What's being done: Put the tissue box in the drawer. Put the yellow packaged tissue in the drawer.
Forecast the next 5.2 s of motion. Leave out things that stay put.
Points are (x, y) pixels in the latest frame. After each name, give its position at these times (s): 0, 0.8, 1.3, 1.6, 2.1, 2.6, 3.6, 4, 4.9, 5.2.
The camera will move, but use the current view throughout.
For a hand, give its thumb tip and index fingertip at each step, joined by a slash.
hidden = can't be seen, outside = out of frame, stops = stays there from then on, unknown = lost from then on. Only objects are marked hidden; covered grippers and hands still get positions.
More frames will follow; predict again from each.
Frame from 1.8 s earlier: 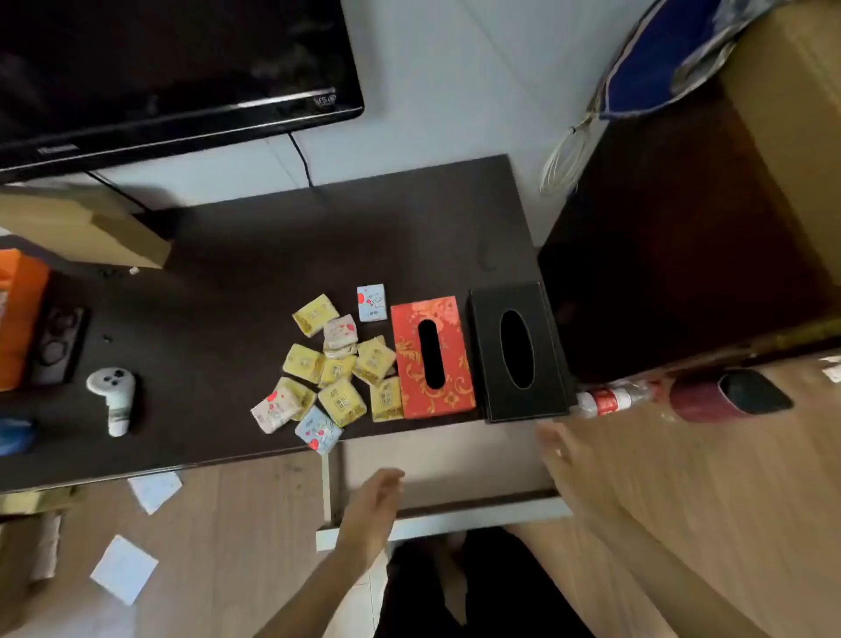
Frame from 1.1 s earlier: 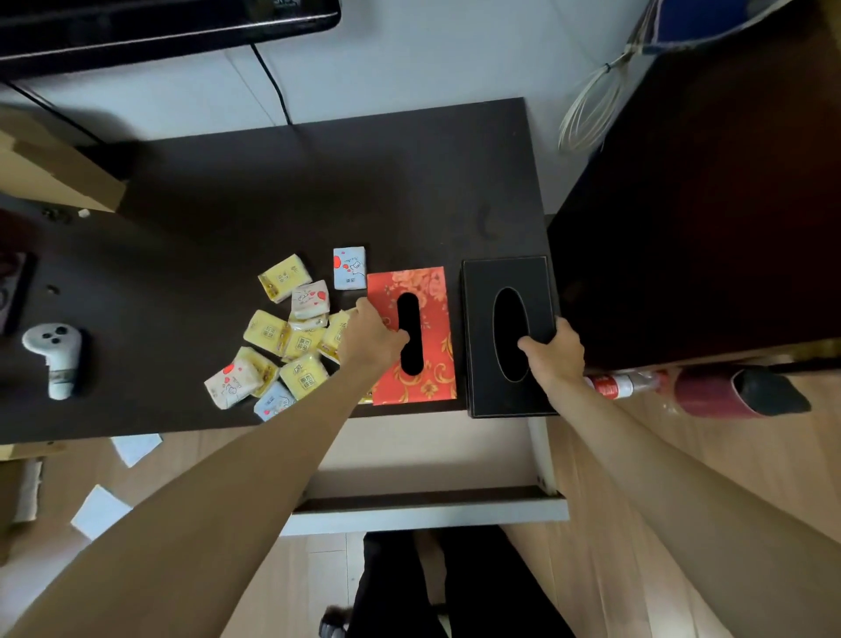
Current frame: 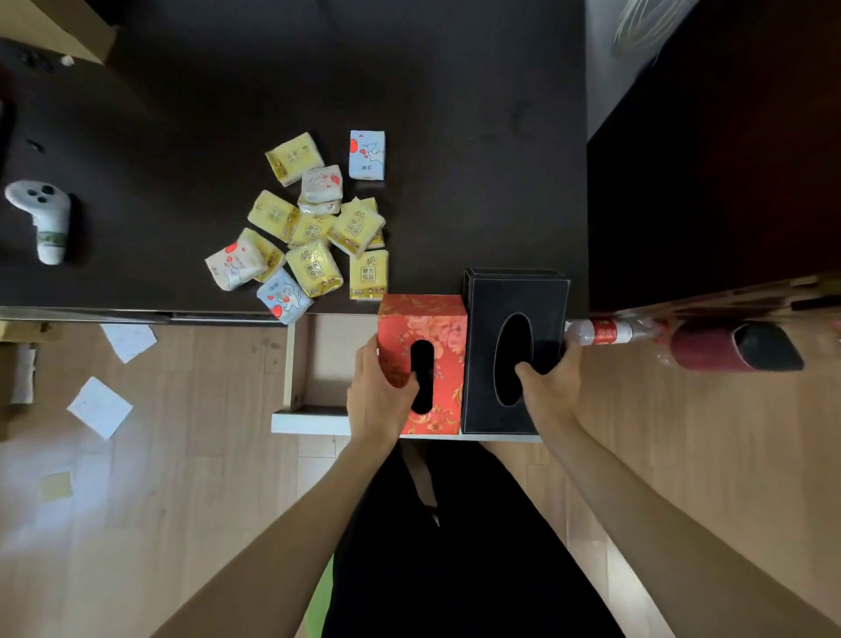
red floral tissue box: (422, 368) (399, 421) (400, 421) (399, 422) (428, 427) stops
black tissue box: (514, 355) (477, 409) (474, 408) (503, 411) (503, 415) (501, 420) (471, 425) stops
yellow tissue pack: (314, 268) (314, 268) (314, 268) (314, 268) (314, 268) (314, 268) (324, 278) (345, 358) stops
yellow tissue pack: (368, 275) (368, 275) (368, 275) (368, 275) (368, 275) (368, 275) (371, 280) (381, 348) (371, 356) (373, 357)
left hand: (423, 360)/(383, 338) (391, 421)/(369, 389) (393, 406)/(362, 359) (392, 411)/(360, 354) (418, 418)/(409, 363) (421, 416)/(396, 362) (316, 301)/(322, 269) (339, 382)/(342, 344) (343, 377)/(342, 356) (349, 372)/(353, 342)
right hand: (521, 367)/(549, 336) (482, 418)/(506, 399) (481, 394)/(489, 334) (515, 398)/(513, 339) (516, 406)/(512, 345) (491, 383)/(490, 347) (373, 307)/(373, 281) (376, 377)/(381, 346) (379, 371)/(372, 329) (385, 371)/(378, 337)

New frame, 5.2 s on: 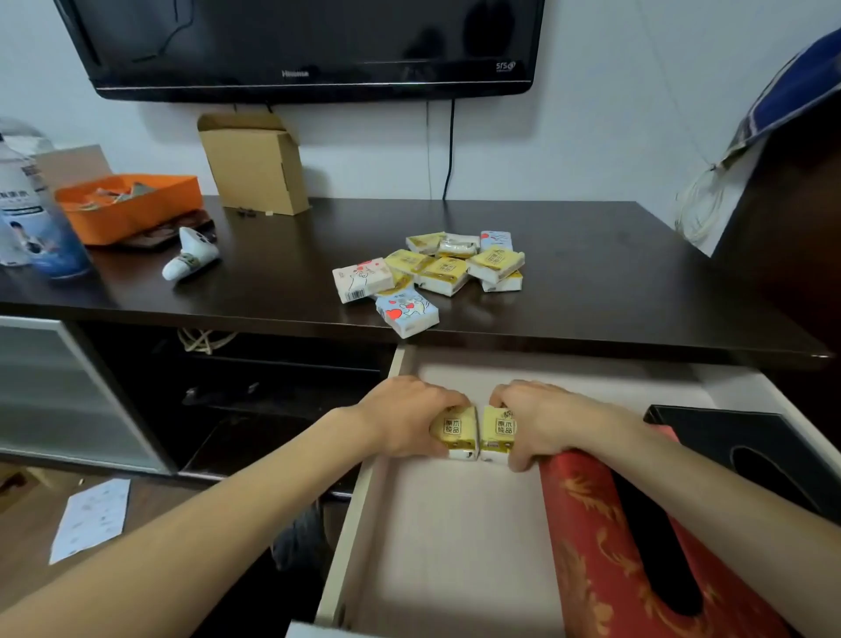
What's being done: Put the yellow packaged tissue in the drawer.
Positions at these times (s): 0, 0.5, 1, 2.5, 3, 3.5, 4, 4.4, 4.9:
yellow tissue pack: (497, 264) (497, 264) (495, 262) (544, 311) (509, 454) (505, 493) (511, 491) stops
yellow tissue pack: (503, 281) (503, 281) hidden (506, 336) (448, 483) (446, 493) (454, 489) (459, 490) (458, 479)
left hand: (462, 450)/(470, 409) (463, 449)/(473, 397) (453, 270)/(453, 263) (516, 358)/(508, 310) (453, 522)/(465, 463) (462, 525)/(464, 466) (447, 497)/(446, 451) (454, 497)/(454, 445) (434, 290)/(440, 301)
right hand: (517, 464)/(501, 416) (487, 454)/(482, 385) (472, 274)/(500, 239) (542, 331)/(554, 303) (511, 488)/(516, 450) (489, 494)/(492, 453) (506, 515)/(504, 447) (504, 508)/(496, 441) (494, 274)/(482, 273)

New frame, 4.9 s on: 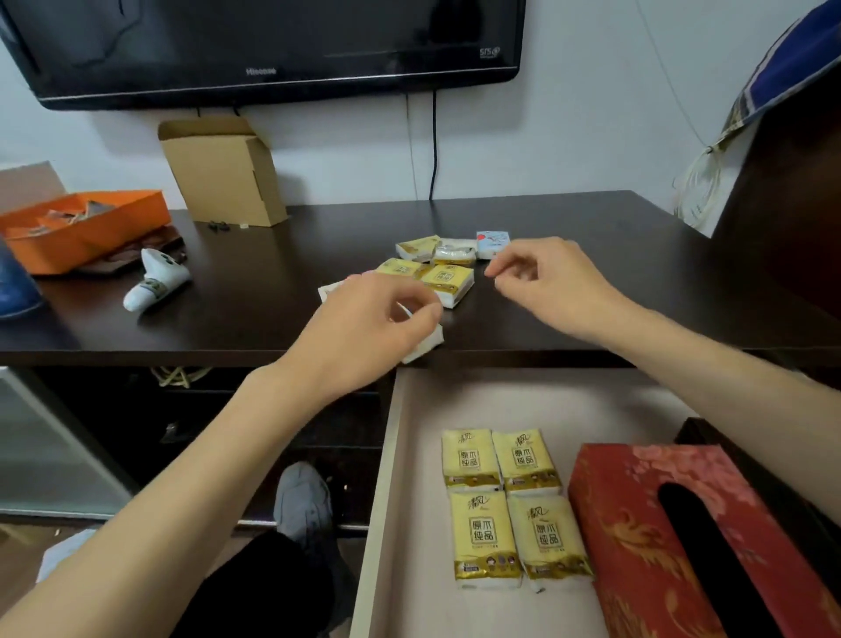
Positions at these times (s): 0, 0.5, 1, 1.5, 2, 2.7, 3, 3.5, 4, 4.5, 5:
yellow tissue pack: (469, 458) (469, 458) (469, 458) (469, 458) (469, 458) (469, 458) (469, 458) (469, 458) (469, 458) (475, 457) (487, 480)
yellow tissue pack: (526, 460) (526, 460) (526, 460) (526, 460) (526, 460) (526, 460) (526, 460) (526, 460) (526, 460) (518, 457) (537, 488)
yellow tissue pack: (548, 534) (548, 534) (548, 534) (548, 534) (548, 534) (548, 534) (548, 534) (540, 526) (541, 534) (554, 558) (554, 558)
yellow tissue pack: (484, 535) (484, 535) (484, 535) (484, 535) (484, 535) (484, 535) (484, 535) (485, 536) (484, 537) (485, 556) (485, 556)
yellow tissue pack: (447, 283) (448, 278) (456, 284) (456, 285) (488, 325) outside outside outside outside outside outside
yellow tissue pack: hidden hidden (453, 247) (484, 259) (572, 328) outside outside outside outside outside outside
left hand: (439, 307)/(446, 319) (445, 281)/(435, 267) (461, 300)/(447, 285) (455, 299)/(451, 287) (490, 343)/(482, 315) outside/(489, 591) outside/(485, 616) outside/(494, 536) outside/(488, 532) (494, 508)/(463, 476) (495, 534)/(480, 509)
right hand: (502, 281)/(488, 280) (468, 256)/(467, 256) (465, 242)/(457, 242) (500, 271)/(494, 278) (551, 354)/(561, 342) outside/(482, 523) outside/(559, 591) outside/(571, 552) (541, 633)/(561, 549) (522, 462)/(530, 461) (533, 491)/(528, 490)

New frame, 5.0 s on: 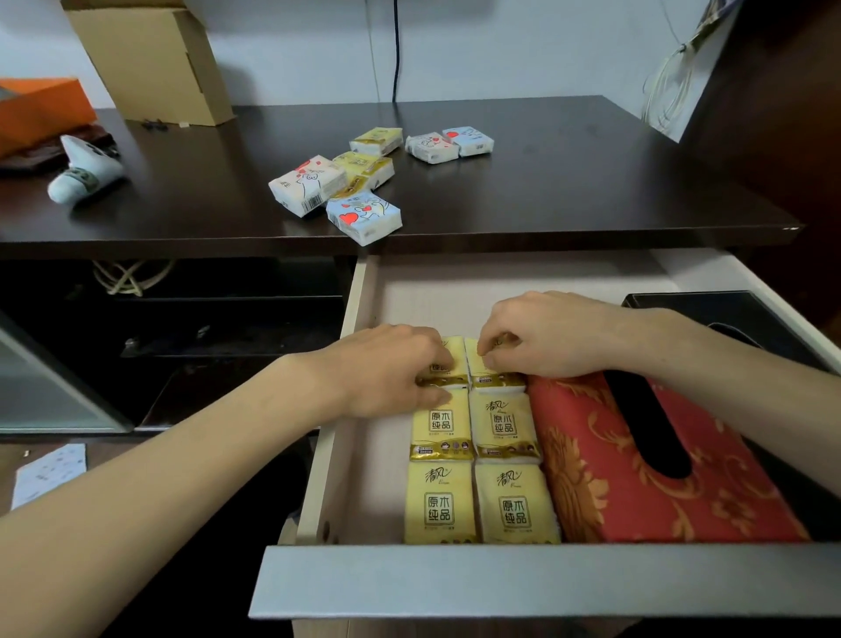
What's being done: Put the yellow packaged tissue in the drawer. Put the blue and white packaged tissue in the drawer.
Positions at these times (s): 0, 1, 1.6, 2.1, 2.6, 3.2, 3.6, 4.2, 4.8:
yellow tissue pack: (364, 168) (361, 164) (409, 173) (472, 192) (480, 199) (498, 318) (495, 345) stops
yellow tissue pack: (352, 185) (352, 185) (334, 186) (320, 181) (364, 210) (446, 331) (445, 349) stops
blue cartoon tissue pack: (364, 217) (364, 217) (364, 217) (417, 176) (413, 175) (413, 175) (413, 175) (413, 175) (416, 182)
white cartoon tissue pack: (307, 184) (317, 182) (262, 195) stops
left hand: (449, 396)/(438, 380) (320, 200)/(312, 170) (346, 185)/(346, 172) (415, 180)/(421, 163) (369, 224)/(371, 200) (441, 371)/(465, 317) (441, 384)/(462, 323) (455, 341)/(458, 293) (440, 196)/(412, 152)
right hand: (485, 359)/(481, 362) (387, 158)/(372, 151) (403, 182)/(404, 163) (459, 206)/(460, 169) (476, 223)/(467, 168) (498, 357)/(485, 295) (494, 381)/(476, 327) (483, 293)/(477, 281) (478, 153)/(474, 115)

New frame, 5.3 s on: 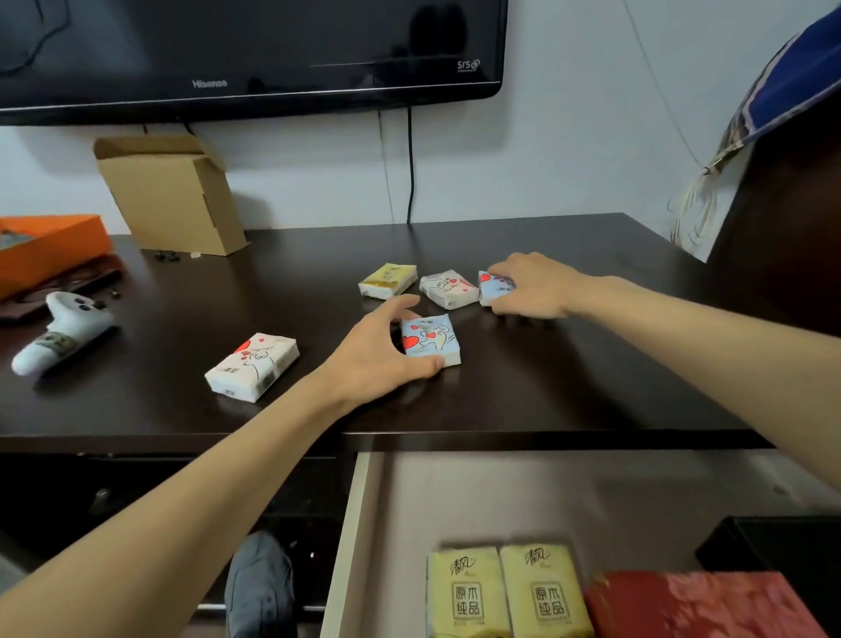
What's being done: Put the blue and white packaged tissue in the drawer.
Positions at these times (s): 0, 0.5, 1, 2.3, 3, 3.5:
blue cartoon tissue pack: (430, 339) (432, 348) (427, 345) outside outside outside
blue cartoon tissue pack: (497, 287) (478, 337) (483, 348) outside outside outside
white cartoon tissue pack: (252, 366) (252, 366) (252, 366) (252, 366) (252, 366) (283, 353)
left hand: (442, 362)/(419, 299) (456, 370)/(424, 319) (439, 369)/(427, 318) outside (450, 626)/(434, 520) (308, 388)/(285, 356)
right hand: (493, 306)/(502, 298) (485, 351)/(513, 348) (483, 376)/(481, 335) outside (501, 601)/(492, 549) (445, 334)/(456, 292)

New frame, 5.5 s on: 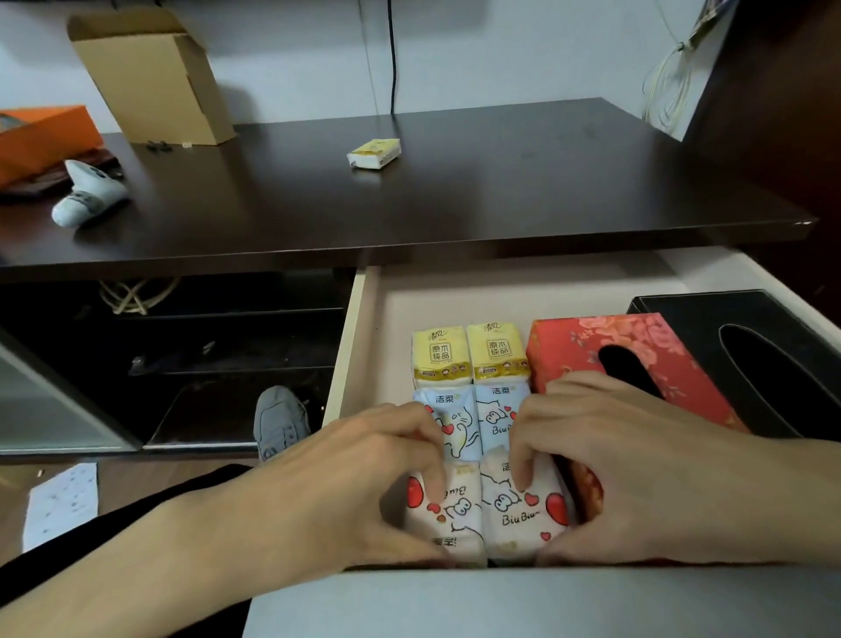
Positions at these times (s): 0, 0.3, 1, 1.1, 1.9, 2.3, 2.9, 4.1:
yellow tissue pack: (374, 154) (374, 154) (374, 154) (374, 154) (374, 154) (374, 154) (380, 146) (470, 261)
white cartoon tissue pack: (445, 510) (449, 516) (422, 508) (417, 449) (460, 508) (450, 511) (446, 494) (446, 494)
left hand: (454, 570)/(441, 510) (455, 557)/(451, 514) (414, 504)/(450, 442) (400, 453)/(418, 413) (381, 441)/(368, 455) (392, 392)/(392, 407) (388, 167)/(393, 160) (412, 231)/(424, 215)
right hand: (523, 546)/(488, 470) (517, 550)/(503, 517) (521, 517)/(505, 481) (513, 493)/(489, 453) (462, 468)/(443, 454) (435, 494)/(449, 464) (457, 209)/(453, 197) (472, 279)/(455, 220)

